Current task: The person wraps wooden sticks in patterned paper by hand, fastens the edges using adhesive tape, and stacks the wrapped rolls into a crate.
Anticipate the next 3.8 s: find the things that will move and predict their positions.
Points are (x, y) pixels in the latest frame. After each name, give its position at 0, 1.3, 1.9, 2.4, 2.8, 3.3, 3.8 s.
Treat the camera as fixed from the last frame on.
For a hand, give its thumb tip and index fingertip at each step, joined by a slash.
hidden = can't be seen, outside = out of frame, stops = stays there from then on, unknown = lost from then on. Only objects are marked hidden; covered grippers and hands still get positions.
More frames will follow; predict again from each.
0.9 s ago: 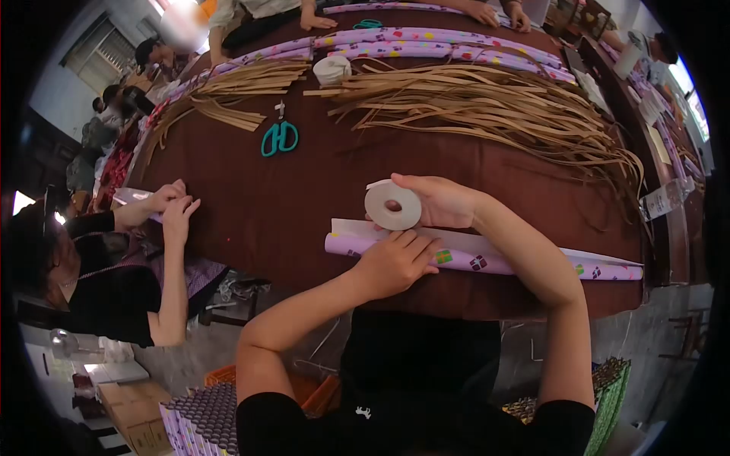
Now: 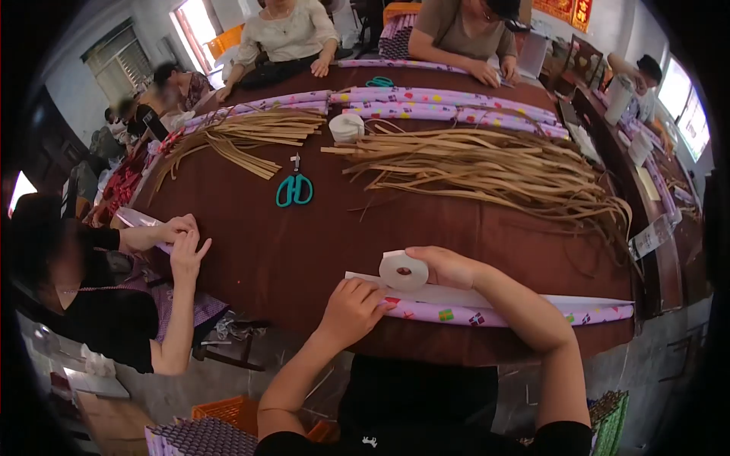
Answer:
white adhesive tape roll: (404, 271) (407, 300) (401, 294) (400, 299) (402, 304) (425, 286) (435, 286)
left hand: (395, 308)/(386, 295) (382, 298)/(377, 297) (392, 305)/(382, 283) (386, 316)/(382, 298) (374, 318)/(371, 312) (360, 290)/(355, 275) (354, 280)/(343, 271)
right hand: (406, 248)/(387, 260) (410, 322)/(408, 304) (411, 326)/(404, 299) (413, 330)/(405, 305) (413, 332)/(407, 306) (426, 296)/(421, 274) (431, 294)/(425, 290)

